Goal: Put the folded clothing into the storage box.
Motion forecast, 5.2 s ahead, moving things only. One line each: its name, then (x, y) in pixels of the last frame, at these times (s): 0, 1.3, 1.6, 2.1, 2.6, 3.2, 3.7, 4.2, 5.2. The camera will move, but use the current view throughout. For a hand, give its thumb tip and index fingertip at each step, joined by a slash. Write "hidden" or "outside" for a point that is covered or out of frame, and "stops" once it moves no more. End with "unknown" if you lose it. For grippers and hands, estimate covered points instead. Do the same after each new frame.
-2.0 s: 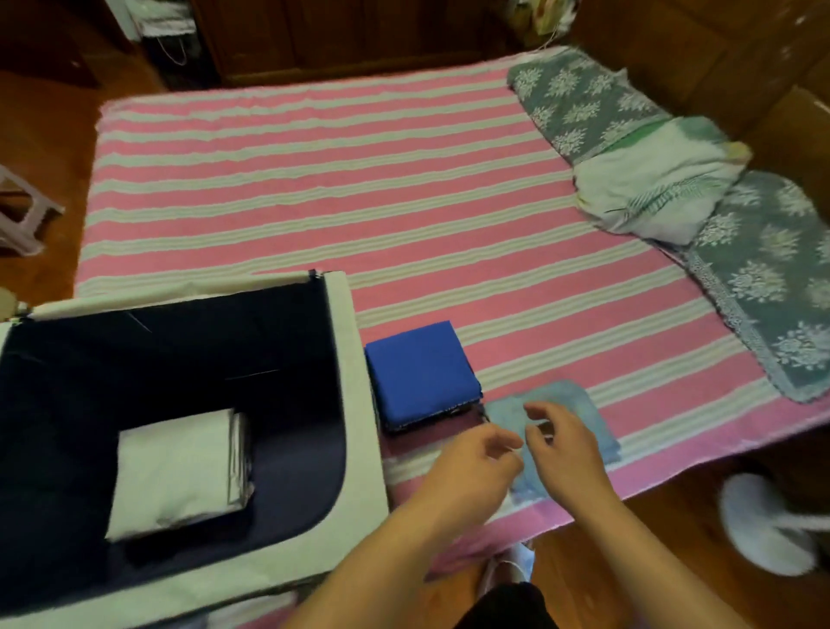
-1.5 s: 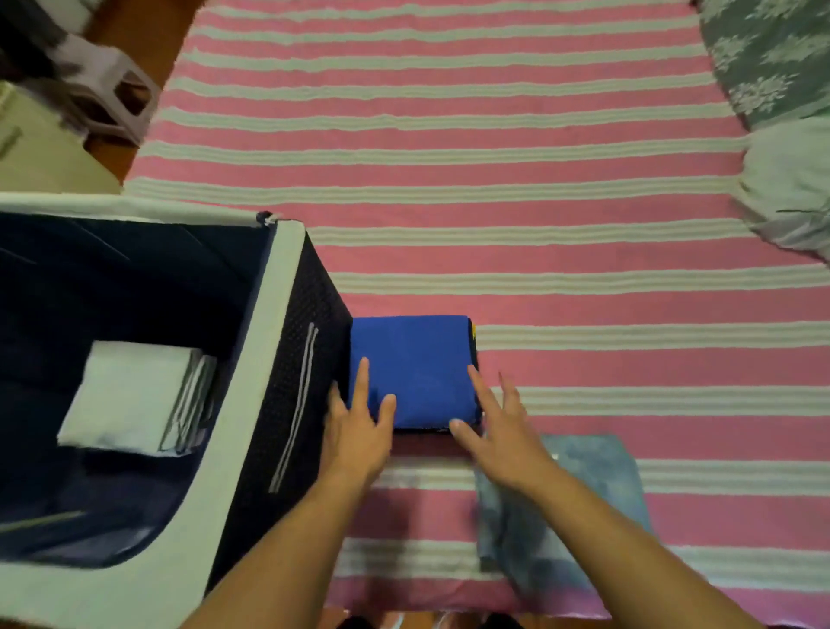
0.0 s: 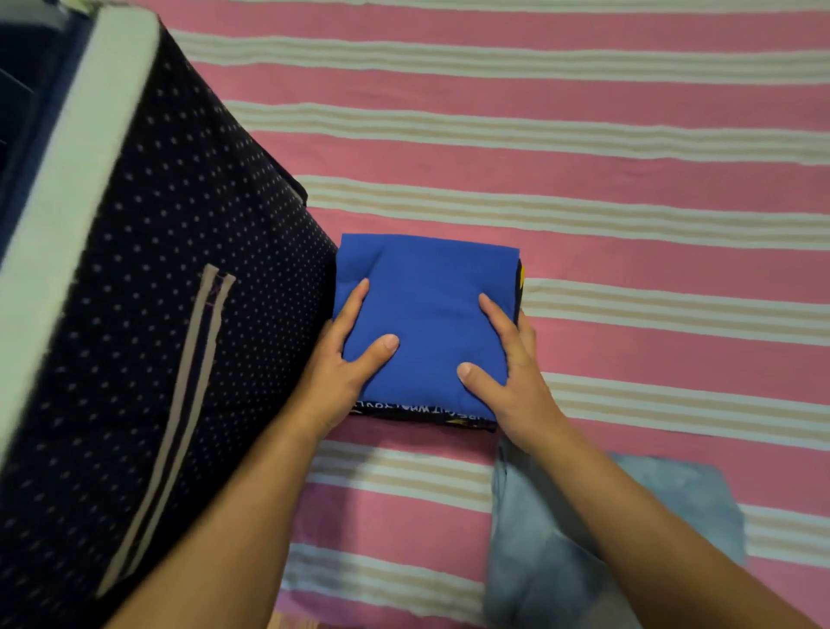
stack of folded clothes with blue top: (428, 327) hidden outside (144, 346) (113, 357) (143, 363) (149, 356) (36, 367) (36, 367)

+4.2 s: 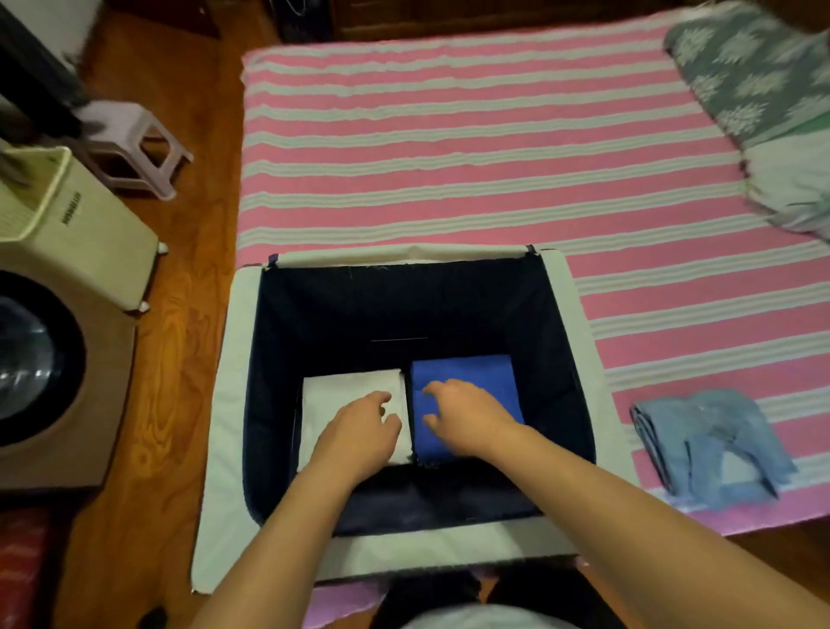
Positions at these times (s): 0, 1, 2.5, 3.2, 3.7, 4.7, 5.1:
folded light blue denim shirt: (711, 444) (711, 444) outside (408, 449) (397, 402) (403, 401) (404, 416)
left hand: (392, 415)/(388, 391) (769, 524)/(752, 517) (826, 463)/(773, 392) (359, 463)/(347, 410) (374, 403)/(351, 380) (392, 410)/(388, 361) (382, 407)/(386, 376)
right hand: (428, 412)/(427, 388) outside outside (448, 447)/(455, 407) (424, 413)/(429, 372) (403, 408)/(405, 365) (413, 420)/(419, 381)

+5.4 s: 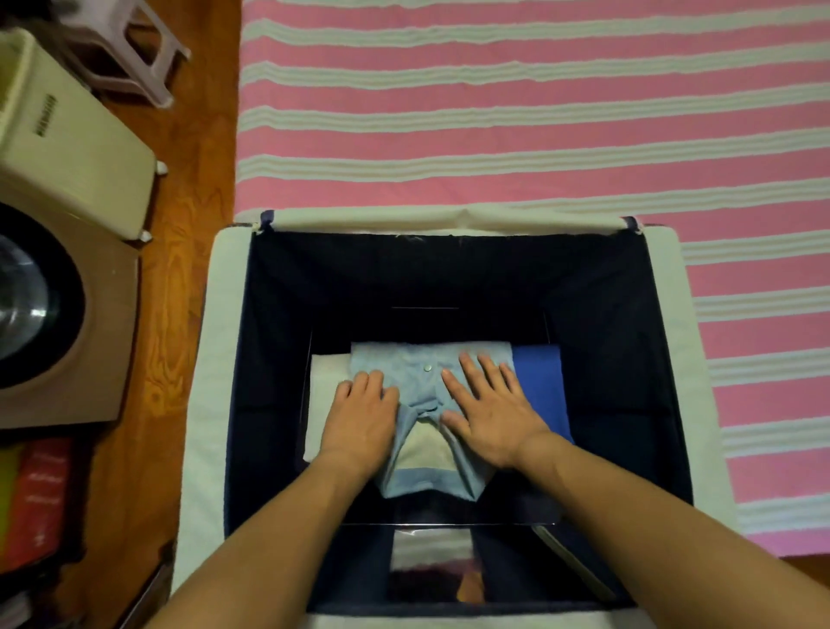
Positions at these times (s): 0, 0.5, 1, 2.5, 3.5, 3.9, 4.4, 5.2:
navy fabric storage box with cream zip lid: (454, 421) (454, 421) (455, 407) (440, 432) (438, 416) (432, 412) (444, 411) (461, 427)
left hand: (383, 412)/(387, 399) (251, 261)/(265, 252) (264, 291)/(284, 279) (569, 431)/(547, 420) (353, 621)/(355, 599) (362, 619)/(368, 601) (360, 628)/(370, 609) (186, 535)/(197, 482)
right hand: (441, 411)/(447, 367) (611, 161)/(609, 190) (578, 104)/(583, 139) (698, 548)/(650, 522) (669, 227)/(661, 223) (704, 476)/(693, 462) outside (270, 246)/(282, 240)

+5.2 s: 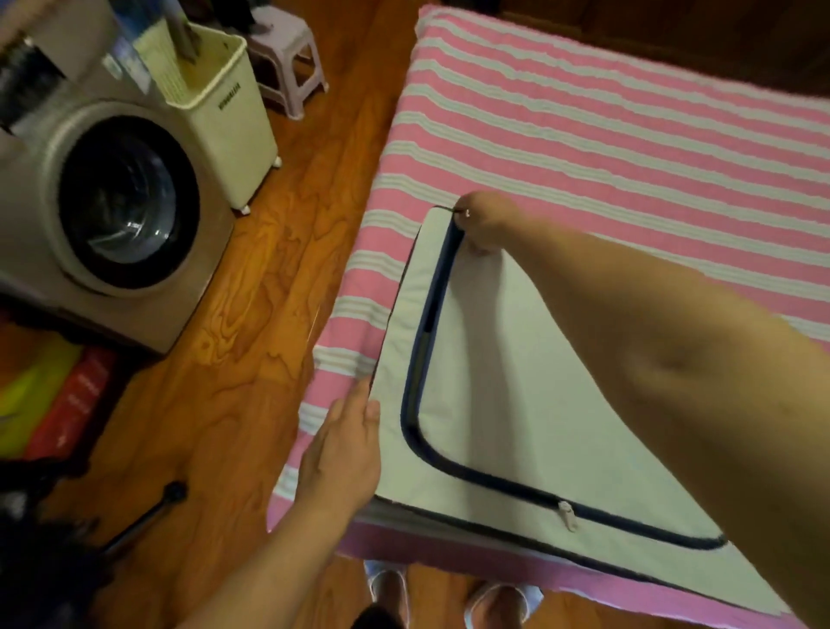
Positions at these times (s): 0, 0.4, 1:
navy fabric storage box with cream zip lid: (558, 402) (564, 403) (576, 399)
right hand: (466, 226)/(467, 226) (473, 223)/(467, 228) (431, 474)/(421, 465)

